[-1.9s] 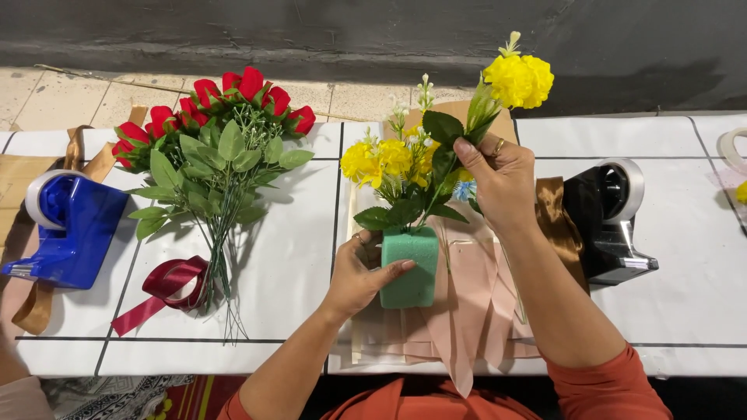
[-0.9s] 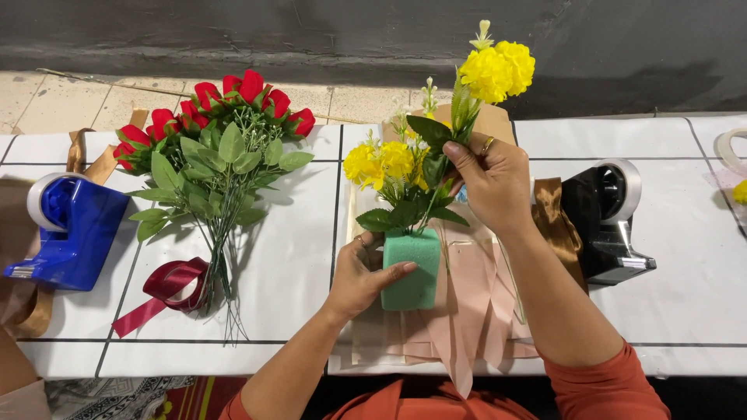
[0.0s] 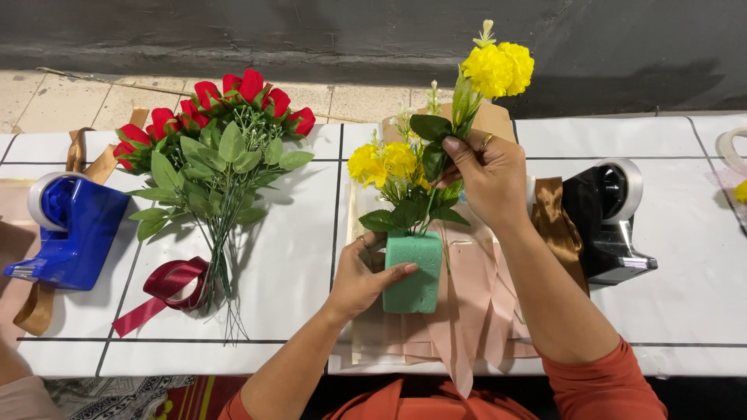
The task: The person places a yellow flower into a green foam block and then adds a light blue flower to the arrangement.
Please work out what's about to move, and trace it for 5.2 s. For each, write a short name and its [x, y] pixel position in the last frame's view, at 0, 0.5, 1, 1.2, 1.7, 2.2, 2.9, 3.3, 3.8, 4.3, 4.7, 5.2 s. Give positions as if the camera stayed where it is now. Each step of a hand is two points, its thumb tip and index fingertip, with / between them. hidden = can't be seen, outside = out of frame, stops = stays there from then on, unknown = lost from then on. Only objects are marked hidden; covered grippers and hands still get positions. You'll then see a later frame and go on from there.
yellow flower stem: [469, 105] [465, 104] [458, 104] [444, 108] [438, 107] [424, 117] [435, 132] [432, 142] [443, 150] [442, 153] [438, 152] [449, 178]
right hand: [447, 141]/[440, 157] [448, 136]/[439, 152] [440, 138]/[437, 159] [429, 144]/[426, 165] [430, 149]/[427, 167] [423, 158]/[429, 181] [423, 172]/[426, 195] [425, 180]/[428, 204] [420, 190]/[432, 190] [426, 179]/[435, 182] [437, 198]/[434, 177] [416, 221]/[414, 190]

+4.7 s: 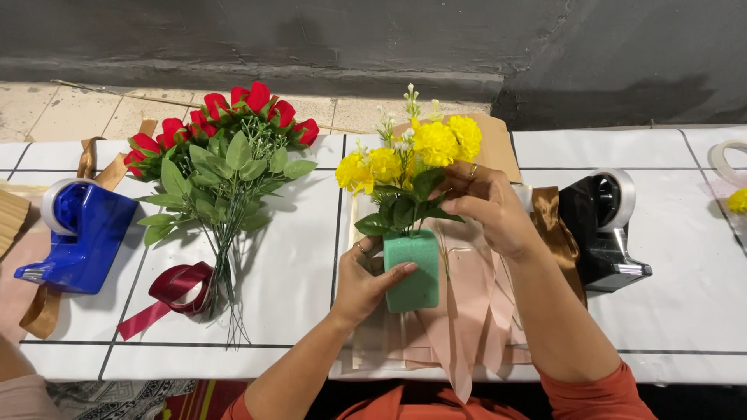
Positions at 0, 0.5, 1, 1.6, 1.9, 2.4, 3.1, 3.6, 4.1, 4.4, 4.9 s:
yellow flower stem: [438, 159] [448, 183] [439, 172] [436, 164] [439, 159] [439, 160] [432, 157] [421, 159] [406, 186] [418, 191] [419, 201]
right hand: [437, 203]/[434, 183] [417, 224]/[415, 195] [423, 224]/[430, 208] [426, 217]/[458, 169] [462, 192]/[450, 175] [423, 194]/[426, 188] [418, 178]/[429, 187] [408, 179]/[421, 189] [400, 211]/[421, 224] [403, 214]/[440, 231] [415, 221]/[422, 234]

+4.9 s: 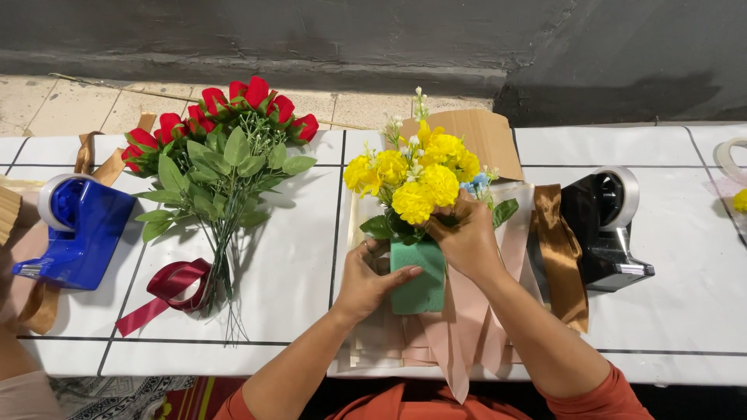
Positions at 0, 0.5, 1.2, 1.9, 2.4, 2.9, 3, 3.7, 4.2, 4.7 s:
green foam block with flowers: [418, 274] [418, 274] [419, 275] [420, 275] [420, 274] [420, 275] [420, 275] [405, 263] [397, 256] [400, 259]
yellow flower stem: [423, 198] [424, 201] [432, 198] [431, 198] [432, 192] [422, 192] [422, 191] [409, 173] [394, 165] [403, 169]
left hand: [422, 269]/[403, 240] [420, 272]/[402, 245] [421, 271]/[397, 250] [422, 274]/[402, 251] [422, 269]/[404, 241] [422, 270]/[403, 242] [423, 271]/[404, 243] [405, 254]/[386, 230] [395, 249]/[377, 226] [399, 254]/[380, 230]
right hand: [419, 219]/[426, 232] [424, 217]/[438, 232] [422, 210]/[434, 227] [418, 215]/[432, 216] [420, 216]/[440, 223] [423, 216]/[433, 211] [422, 213]/[431, 210] [490, 193]/[495, 180] [472, 240]/[484, 250] [472, 222]/[496, 230]

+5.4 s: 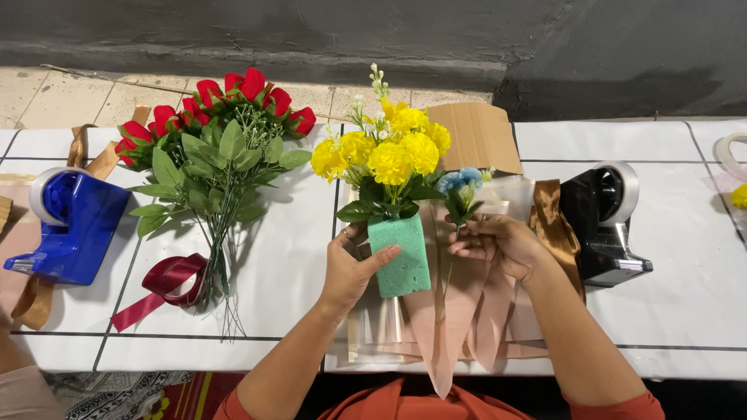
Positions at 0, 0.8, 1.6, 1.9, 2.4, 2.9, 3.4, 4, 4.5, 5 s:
green foam block with flowers: [399, 255] [406, 263] [406, 264] stops
yellow flower stem: [402, 165] [419, 173] [418, 173] [416, 173] [412, 173] [413, 174] [422, 181] stops
light blue flower stem: [461, 204] [533, 123] [636, 152] [571, 159] [644, 146] [585, 142] [547, 117] [530, 104] [537, 101] [537, 101]
left hand: [399, 250]/[381, 225] [408, 258]/[391, 230] [404, 257]/[392, 228] [409, 260]/[391, 227] [406, 259]/[388, 226] [406, 261]/[388, 228] [409, 264]/[392, 232] stops
right hand: [468, 224]/[464, 232] [504, 151]/[502, 148] [586, 169]/[578, 161] [524, 169]/[487, 178] [598, 166]/[597, 144] [519, 161]/[492, 179] [492, 153]/[507, 149] [483, 151]/[505, 140] [486, 146]/[509, 133] [486, 145]/[507, 132]

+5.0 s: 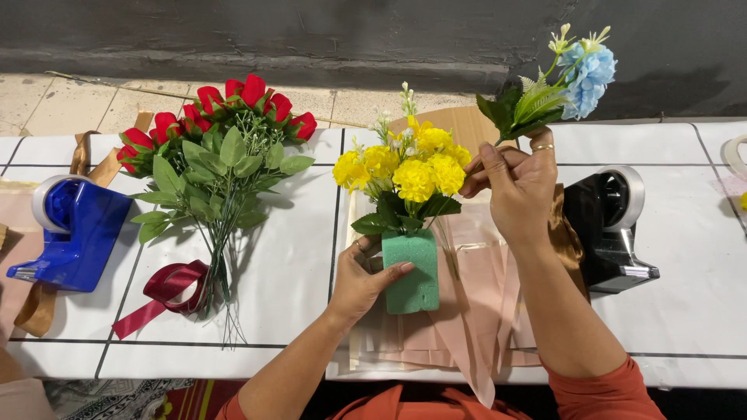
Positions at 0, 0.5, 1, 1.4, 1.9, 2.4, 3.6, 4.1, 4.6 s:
yellow flower stem: [426, 183] [426, 184] [427, 186] [420, 180] [417, 178] [418, 181] [413, 186] [409, 188] [406, 188]
light blue flower stem: [539, 104] [536, 104] [518, 109] [521, 107] [539, 117] [503, 120] [450, 102] [421, 104] [413, 113]
right hand: [489, 147]/[510, 134] [486, 151]/[507, 136] [477, 160]/[494, 139] [470, 166]/[491, 142] [462, 176]/[473, 169] [450, 183]/[455, 182] [428, 177]/[431, 180] [418, 178]/[421, 178] [420, 184]/[419, 180]

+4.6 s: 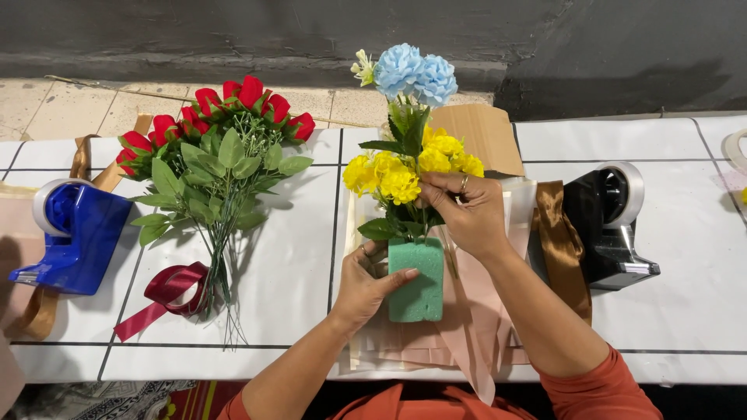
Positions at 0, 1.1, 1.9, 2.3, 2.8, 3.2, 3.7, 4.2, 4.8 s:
yellow flower stem: [404, 188] [412, 182] [415, 185] [419, 185] [426, 188] [428, 188] [429, 192] [425, 193] [421, 189]
light blue flower stem: [410, 112] [451, 122] [450, 137] [451, 139] [481, 145] [487, 146] [474, 151] [473, 165] [459, 190]
right hand: [418, 183]/[416, 179] [429, 196]/[429, 199] [428, 199]/[429, 203] [450, 176]/[450, 166] [447, 168]/[469, 184] [458, 167]/[463, 183] [449, 173]/[454, 192] [439, 186]/[444, 205] [421, 213]/[431, 236]

